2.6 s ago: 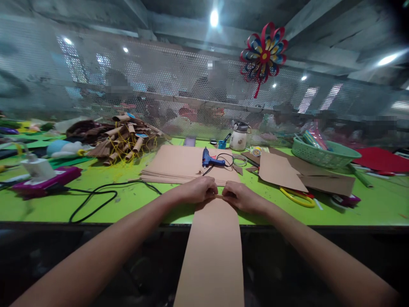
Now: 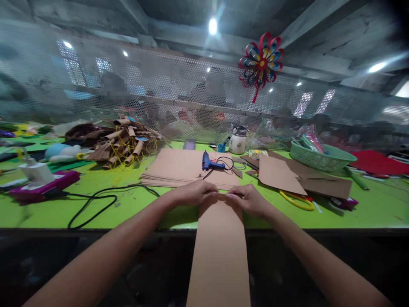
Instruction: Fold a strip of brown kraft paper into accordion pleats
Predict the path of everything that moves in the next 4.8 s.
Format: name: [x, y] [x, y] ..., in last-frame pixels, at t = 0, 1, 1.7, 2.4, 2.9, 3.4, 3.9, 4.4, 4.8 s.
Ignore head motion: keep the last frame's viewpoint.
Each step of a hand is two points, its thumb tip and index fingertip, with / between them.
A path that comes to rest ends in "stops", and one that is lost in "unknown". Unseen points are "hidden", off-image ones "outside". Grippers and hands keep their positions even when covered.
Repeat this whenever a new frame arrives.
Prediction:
long brown kraft paper strip: [220, 252] [218, 247] [216, 246] [217, 249] [216, 250] [216, 239] [238, 233] [200, 233] [220, 241]
left hand: [218, 196]/[215, 202] [215, 192]/[212, 198] [214, 192]/[212, 196] [204, 195]/[205, 199] [204, 196]/[205, 198] [212, 188]/[207, 192] [217, 188]/[218, 190] [220, 193]/[219, 194] [216, 195]/[217, 196]
right hand: [227, 196]/[226, 202] [223, 194]/[221, 197] [219, 193]/[218, 198] [225, 197]/[227, 199] [227, 197]/[228, 201] [229, 189]/[228, 189] [235, 191]/[224, 178] [223, 185]/[223, 186] [217, 198]/[219, 198]

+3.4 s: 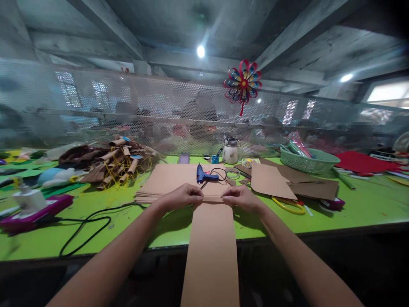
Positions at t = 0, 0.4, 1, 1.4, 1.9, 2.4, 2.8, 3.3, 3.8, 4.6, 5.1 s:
long brown kraft paper strip: [212, 253] [231, 244] [196, 248] [218, 255] [220, 266] [220, 268] [220, 268] [220, 271] [220, 272] [216, 263] [215, 261]
left hand: [206, 201]/[202, 205] [210, 200]/[211, 202] [213, 205]/[213, 206] [211, 207]/[212, 208] [207, 210]/[210, 209] [210, 209]/[210, 211] [210, 209]/[209, 213] [213, 214]/[214, 216] [213, 207]/[206, 214] [217, 207]/[215, 213] [214, 208]/[217, 212]
right hand: [223, 200]/[222, 200] [226, 201]/[215, 190] [215, 197]/[216, 197] [212, 210]/[215, 210] [218, 211]/[219, 212] [216, 210]/[218, 212] [221, 211]/[221, 213] [226, 215]/[226, 215] [224, 217]/[227, 217] [226, 206]/[222, 206] [220, 209]/[224, 216]

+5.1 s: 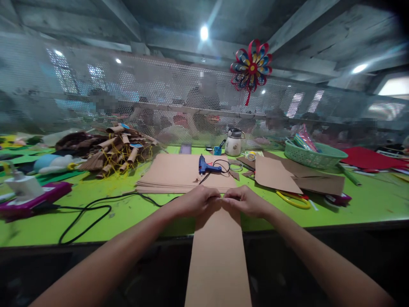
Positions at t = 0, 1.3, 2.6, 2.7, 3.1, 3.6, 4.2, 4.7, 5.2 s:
long brown kraft paper strip: [218, 252] [226, 250] [224, 247] [210, 246] [220, 244] [215, 255] [217, 258] [216, 260] [215, 262]
left hand: [218, 200]/[220, 204] [217, 197]/[209, 204] [216, 203]/[212, 211] [216, 205]/[215, 214] [213, 178]/[215, 186] [212, 202]/[210, 205] [212, 204]/[211, 205] [205, 203]/[209, 208] [204, 210]/[207, 213]
right hand: [224, 201]/[227, 208] [232, 197]/[238, 206] [230, 210]/[215, 199] [225, 210]/[217, 204] [223, 198]/[223, 200] [220, 205]/[220, 205] [218, 205]/[222, 207] [228, 207]/[230, 209] [232, 210]/[230, 212]

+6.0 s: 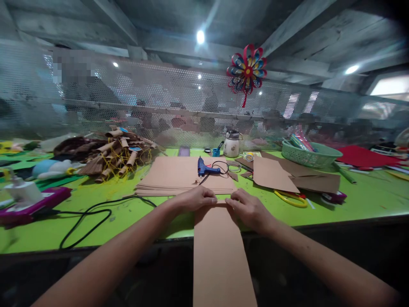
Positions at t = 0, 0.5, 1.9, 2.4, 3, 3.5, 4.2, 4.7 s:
right hand: [233, 207]/[225, 205] [222, 196]/[227, 204] [218, 203]/[221, 207] [219, 202]/[225, 207] [220, 203]/[226, 207] [222, 194]/[225, 201] stops

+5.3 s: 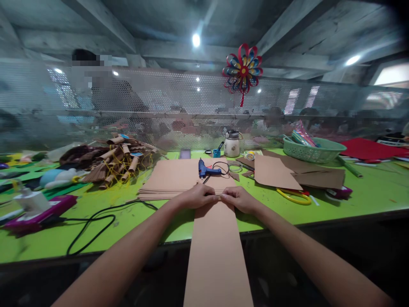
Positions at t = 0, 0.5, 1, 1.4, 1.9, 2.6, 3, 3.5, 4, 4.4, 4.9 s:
long brown kraft paper strip: [217, 252] [217, 249] [222, 250] [220, 248] [222, 246] [219, 243] [219, 241] [216, 242] [198, 241] [226, 242] [226, 245]
left hand: [220, 198]/[213, 204] [220, 199]/[212, 204] [222, 199]/[211, 204] [220, 197]/[211, 204] [215, 194]/[210, 200] [214, 194]/[215, 198] [211, 189]/[206, 195] [212, 194]/[213, 197] [217, 191]/[219, 197] [219, 198]/[216, 202] [214, 206]/[213, 204]
right hand: [222, 196]/[228, 204] [220, 197]/[228, 205] [221, 195]/[229, 202] [224, 193]/[231, 200] [226, 188]/[237, 198] [226, 190]/[229, 197] [231, 187]/[237, 196] [231, 199]/[218, 183] [229, 191]/[227, 191] [221, 200]/[222, 203] [219, 204]/[219, 206]

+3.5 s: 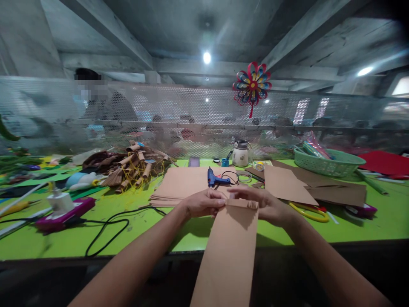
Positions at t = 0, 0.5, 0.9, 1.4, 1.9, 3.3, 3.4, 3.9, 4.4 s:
long brown kraft paper strip: [229, 254] [210, 251] [238, 255] [237, 259] [237, 260] [240, 284] [240, 282] [239, 281] [236, 260]
left hand: [224, 203]/[224, 207] [229, 201]/[230, 206] [230, 208]/[226, 212] [224, 216]/[224, 214] [222, 217]/[225, 215] [223, 216]/[221, 218] [223, 218]/[222, 219] [225, 218]/[222, 221] [231, 209]/[222, 216]
right hand: [245, 209]/[231, 192] [242, 201]/[240, 201] [232, 210]/[232, 214] [229, 214]/[230, 216] [232, 215]/[234, 218] [242, 218]/[241, 221] [243, 219]/[241, 222] [243, 221]/[241, 223] [239, 215]/[233, 214]

